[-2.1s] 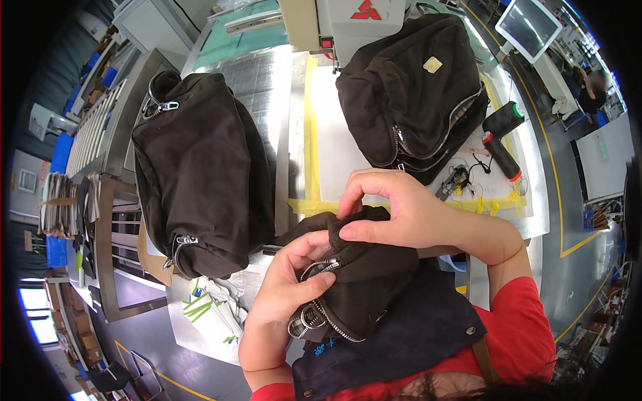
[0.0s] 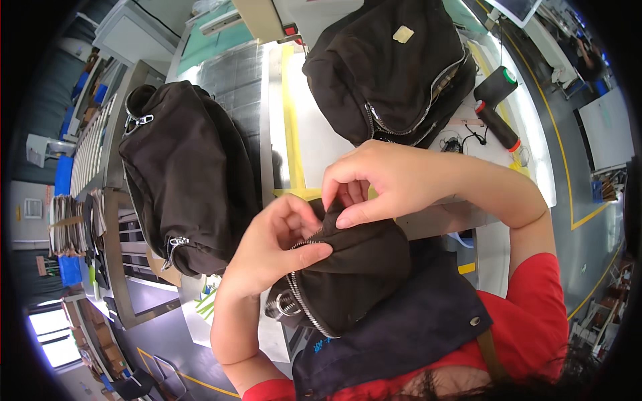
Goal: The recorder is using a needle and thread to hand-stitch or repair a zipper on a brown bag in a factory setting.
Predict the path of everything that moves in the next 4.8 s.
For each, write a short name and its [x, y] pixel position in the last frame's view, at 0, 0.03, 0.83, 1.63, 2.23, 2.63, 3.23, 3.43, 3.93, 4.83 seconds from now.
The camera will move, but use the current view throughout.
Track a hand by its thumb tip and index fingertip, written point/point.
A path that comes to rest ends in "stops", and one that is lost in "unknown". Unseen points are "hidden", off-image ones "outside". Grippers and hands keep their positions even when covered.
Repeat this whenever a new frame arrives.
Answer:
dark brown zippered bag: [346, 273] [344, 273] [429, 376] [381, 207] [391, 199] [383, 202] [372, 199] [370, 198] [369, 198] [381, 194]
metal thread snips: [450, 146] [450, 146] [450, 146] [450, 146] [450, 146] [450, 146] [450, 146] [450, 146] [450, 146] [441, 165]
left hand: [326, 249]/[318, 221] [321, 250]/[310, 222] outside [369, 236]/[373, 223] [379, 229]/[386, 211] [373, 241]/[377, 225] [364, 258]/[370, 246] [365, 260]/[371, 247] [363, 261]/[368, 249] [389, 245]/[387, 205]
right hand: [348, 225]/[337, 207] [348, 225]/[339, 207] [451, 297]/[491, 287] [412, 208]/[405, 204] [421, 202]/[408, 200] [411, 227]/[411, 215] [414, 239]/[416, 226] [413, 240]/[416, 228] [415, 243]/[415, 229] [451, 175]/[448, 166]

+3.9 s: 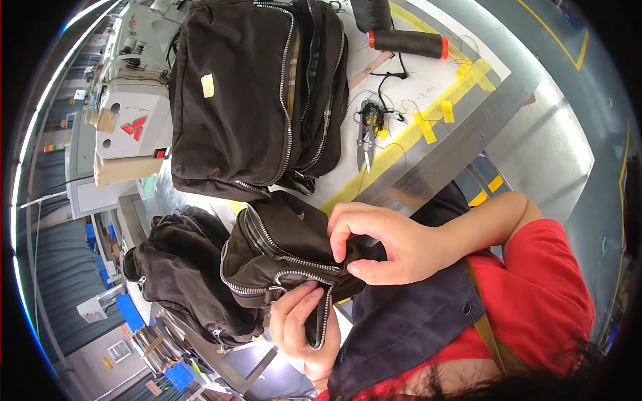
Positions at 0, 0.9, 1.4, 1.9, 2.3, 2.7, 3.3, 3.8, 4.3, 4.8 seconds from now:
dark brown zippered bag: [289, 255] [301, 241] [293, 239] [293, 238] [293, 238] [290, 241] [289, 242] [290, 242] [289, 248] [286, 241]
metal thread snips: [366, 137] [361, 149] [353, 242] [349, 240] [350, 238] [351, 250] [350, 249] [353, 245] [359, 249] [361, 235]
left hand: [325, 298]/[316, 294] [339, 275]/[307, 252] [340, 271]/[306, 261] [338, 271]/[311, 262] [343, 275]/[307, 263] [343, 277]/[310, 267] [342, 276]/[312, 267] [343, 277]/[314, 267] [335, 279]/[319, 298] [328, 271]/[319, 257]
right hand: [354, 270]/[345, 259] [381, 149]/[369, 145] [364, 253]/[353, 223] [362, 250]/[351, 222] [364, 252]/[365, 221] [367, 261]/[368, 234] [366, 260]/[369, 237] [365, 256]/[368, 232] [361, 259]/[354, 227] [363, 255]/[347, 230]

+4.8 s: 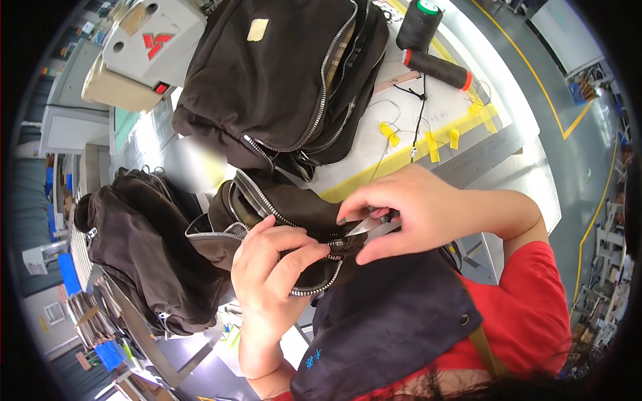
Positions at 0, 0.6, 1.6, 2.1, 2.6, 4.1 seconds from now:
metal thread snips: [371, 227] [350, 246] [344, 246] [342, 247] [342, 246] hidden
right hand: [364, 250]/[351, 221] [376, 244]/[367, 221] [374, 237]/[387, 219] [369, 246]/[386, 226] [368, 246]/[382, 223] [375, 238]/[371, 229]

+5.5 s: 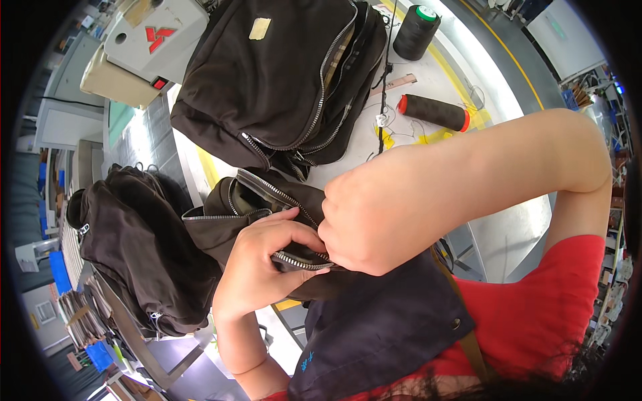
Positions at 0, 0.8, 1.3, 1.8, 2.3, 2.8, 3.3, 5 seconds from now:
dark brown zippered bag: [273, 219] [275, 224] [293, 360] [181, 270] [151, 234] [117, 260] stops
dark brown zippered bag: [263, 75] [263, 75] [263, 75] [263, 75] [263, 75] [271, 43] [267, 204] [267, 210]
metal thread snips: hidden [345, 187] [367, 168] [386, 152] [402, 139] stops
left hand: [323, 267]/[314, 249] [329, 280]/[316, 259] outside unknown
right hand: [365, 228]/[362, 221] [371, 200]/[361, 171] [303, 314]/[248, 237] [123, 138]/[130, 138] [311, 282]/[263, 267] [287, 130]/[247, 106] [372, 294]/[351, 294] [329, 186]/[307, 106]

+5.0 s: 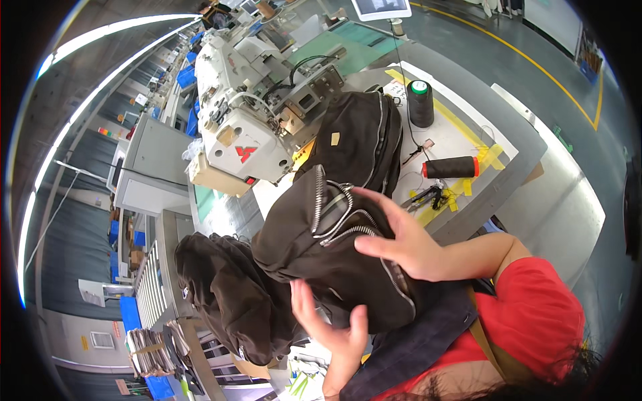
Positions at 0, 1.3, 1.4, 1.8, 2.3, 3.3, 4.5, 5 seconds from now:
dark brown zippered bag: [331, 256] [337, 275] [336, 274] [333, 268] [313, 237] [323, 241] [213, 294] [213, 294]
dark brown zippered bag: [356, 140] [356, 140] [356, 140] [356, 140] [356, 140] hidden [347, 160] [348, 158]
left hand: [368, 305]/[297, 288] [263, 292]/[269, 274] [264, 293]/[271, 274] [266, 294]/[270, 278] [360, 313]/[364, 306] [342, 331]/[348, 341] [209, 332]/[196, 320] [326, 324]/[314, 313]
right hand: [361, 240]/[349, 195] [330, 233]/[306, 219] [329, 233]/[305, 219] [326, 222]/[304, 207] [309, 186]/[288, 171] [328, 190]/[301, 163] [380, 205]/[349, 185] [367, 197]/[354, 186]

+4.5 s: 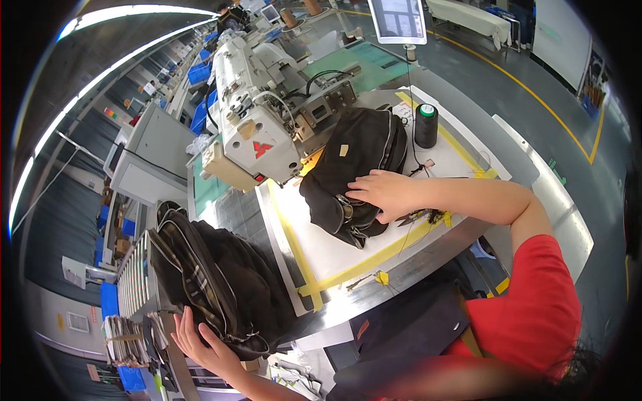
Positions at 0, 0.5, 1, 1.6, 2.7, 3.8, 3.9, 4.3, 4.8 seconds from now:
dark brown zippered bag: [353, 170] [355, 168] [257, 205] [345, 276] [312, 275] [336, 262] [335, 265] [355, 267] [366, 294]
left hand: [199, 322]/[187, 309] [322, 323]/[311, 310] [345, 305]/[245, 290] [294, 287]/[273, 275] [298, 254]/[311, 233] [343, 283]/[274, 254] [324, 286]/[271, 251] [293, 287]/[284, 254] [285, 283]/[289, 263]
right hand: [379, 216]/[352, 195] [368, 208]/[356, 196] [330, 176]/[303, 154] [382, 232]/[360, 227] [350, 343]/[311, 324] [348, 256]/[333, 245] [348, 238]/[337, 229] [333, 213]/[326, 204] [339, 256]/[330, 228]

